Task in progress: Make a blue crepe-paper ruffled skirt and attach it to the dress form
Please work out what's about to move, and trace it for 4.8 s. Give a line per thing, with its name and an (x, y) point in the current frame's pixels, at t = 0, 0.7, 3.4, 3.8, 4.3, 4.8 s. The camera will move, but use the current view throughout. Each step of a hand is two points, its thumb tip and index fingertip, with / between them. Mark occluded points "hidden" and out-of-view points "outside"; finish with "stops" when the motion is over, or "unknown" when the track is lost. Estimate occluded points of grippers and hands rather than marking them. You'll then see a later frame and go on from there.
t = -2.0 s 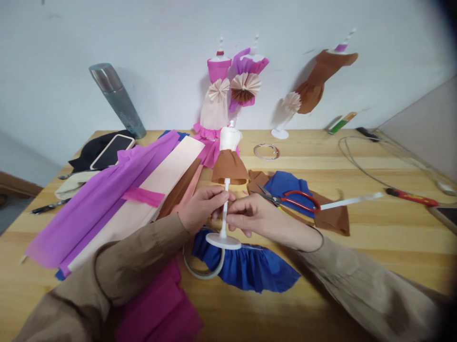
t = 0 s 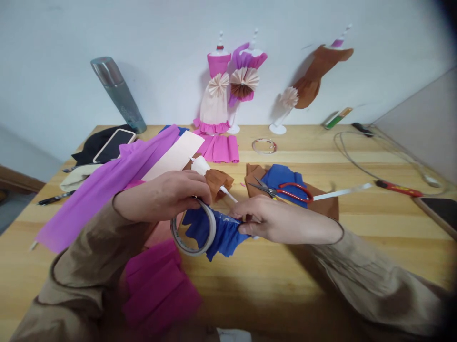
blue crepe-paper ruffle: (220, 234) (239, 213) (278, 232) (281, 223) (275, 227) (235, 265)
roll of white tape: (193, 227) (196, 228) (247, 259) (229, 257) (226, 257) (210, 270)
left hand: (201, 199)/(207, 211) (194, 203)/(197, 204) (231, 239)/(236, 240) (229, 236)/(227, 237) (244, 230)/(226, 234) (261, 234)/(221, 242)
right hand: (240, 229)/(239, 235) (261, 197)/(257, 196) (270, 213)/(262, 213) (291, 195)/(286, 203) (279, 189)/(290, 199) (233, 204)/(241, 203)

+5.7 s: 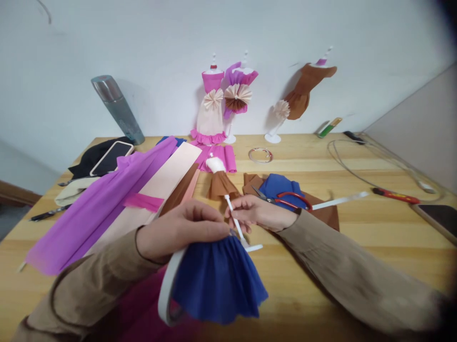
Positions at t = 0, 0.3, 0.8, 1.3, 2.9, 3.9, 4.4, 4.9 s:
blue crepe-paper ruffle: (218, 277) (213, 232) (216, 235) (225, 235) (254, 244) (264, 281) (262, 269) (264, 258)
roll of white tape: (172, 290) (172, 246) (178, 243) (180, 244) (207, 265) (193, 270) (177, 273) (196, 262)
left hand: (240, 229)/(215, 246) (221, 200)/(212, 210) (222, 210)/(224, 209) (222, 216)/(222, 216) (235, 242)/(224, 249) (237, 249)/(230, 253) (234, 250)/(225, 251) (231, 238)/(226, 246)
right hand: (227, 215)/(227, 219) (233, 222)/(244, 227) (236, 192)/(226, 196) (245, 210)/(242, 213) (271, 214)/(268, 213) (271, 237)/(266, 235) (286, 221)/(279, 223) (288, 193)/(250, 216)

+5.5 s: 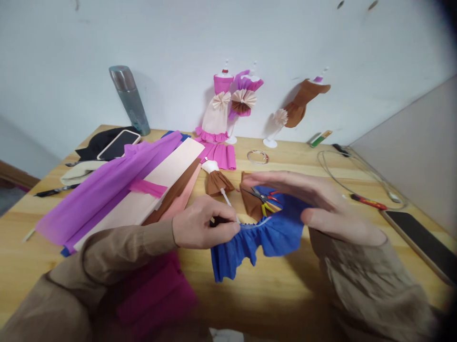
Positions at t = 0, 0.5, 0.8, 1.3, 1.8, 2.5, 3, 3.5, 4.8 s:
blue crepe-paper ruffle: (256, 239) (250, 249) (251, 250) (261, 251) (270, 262) (250, 263) (246, 255) (249, 254) (240, 250)
left hand: (237, 226)/(216, 233) (245, 231)/(223, 235) (249, 239)/(230, 232) (219, 192)/(237, 208) (231, 201)/(223, 211) (243, 247)/(235, 243) (238, 252)/(228, 244) (234, 249)/(227, 240) (238, 231)/(231, 236)
right hand: (296, 217)/(256, 176) (244, 230)/(253, 239) (247, 227)/(258, 237) (258, 228)/(272, 239) (256, 243)/(270, 248) (238, 239)/(247, 240) (249, 235)/(240, 234) (253, 228)/(249, 226) (238, 227)/(238, 224)

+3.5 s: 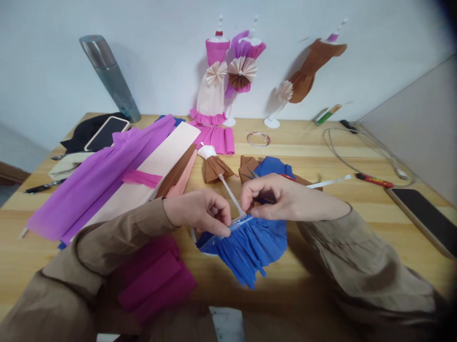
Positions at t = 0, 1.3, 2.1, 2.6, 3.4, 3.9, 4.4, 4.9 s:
blue crepe-paper ruffle: (246, 242) (237, 239) (238, 231) (240, 228) (235, 225) (231, 230) stops
left hand: (231, 238)/(224, 229) (235, 219)/(228, 225) (231, 216)/(228, 223) (231, 208)/(232, 215) (233, 211)/(226, 215) (237, 211)/(230, 218) (234, 213)/(229, 218) (233, 212)/(229, 217)
right hand: (251, 215)/(247, 213) (235, 215)/(235, 212) (241, 208)/(234, 200) (243, 200)/(235, 195) (239, 202)/(229, 191) (235, 205)/(221, 187) (237, 200)/(224, 187) (235, 199)/(224, 190)

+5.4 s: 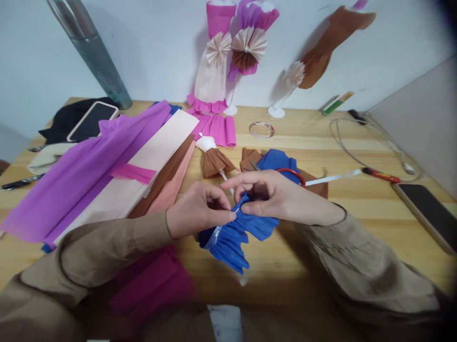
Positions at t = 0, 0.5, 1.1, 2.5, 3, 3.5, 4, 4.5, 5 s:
left hand: (236, 215)/(228, 217) (234, 208)/(237, 220) (234, 214)/(231, 224) (232, 224)/(225, 238) (227, 216)/(233, 219) (230, 217)/(231, 222) (229, 223)/(221, 235) (235, 218)/(237, 198) (233, 210)/(213, 224)
right hand: (239, 210)/(220, 189) (239, 213)/(216, 182) (236, 223)/(211, 188) (234, 220)/(211, 189) (234, 221)/(215, 202) (232, 219)/(211, 198) (232, 220)/(210, 193) (232, 218)/(216, 201) (228, 215)/(211, 189)

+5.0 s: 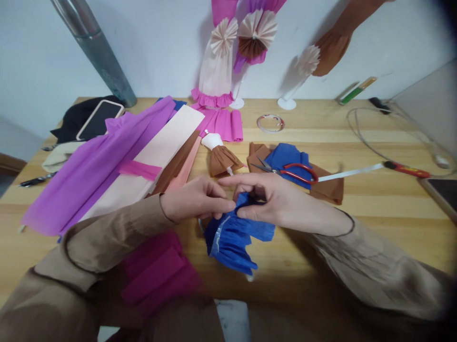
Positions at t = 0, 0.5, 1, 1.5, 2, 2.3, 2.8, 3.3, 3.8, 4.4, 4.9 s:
blue crepe-paper ruffle: (236, 234) (236, 231) (239, 234) (247, 242) (237, 235) (236, 236) (234, 240) (232, 241) (237, 233) (230, 229) (228, 228)
left hand: (239, 207)/(219, 221) (239, 209)/(220, 221) (228, 227)/(215, 225) (236, 240)/(224, 230) (221, 220)/(216, 223) (224, 224)/(222, 228) (222, 225)/(222, 225) (222, 224)/(220, 225) (231, 215)/(228, 216) (237, 205)/(230, 209) (232, 207)/(228, 214)
right hand: (234, 213)/(216, 185) (241, 202)/(222, 180) (241, 204)/(222, 183) (242, 207)/(220, 186) (240, 205)/(218, 185) (239, 208)/(216, 191) (234, 215)/(211, 193) (235, 215)/(208, 190) (244, 196)/(221, 169) (244, 193)/(222, 165) (238, 202)/(222, 174)

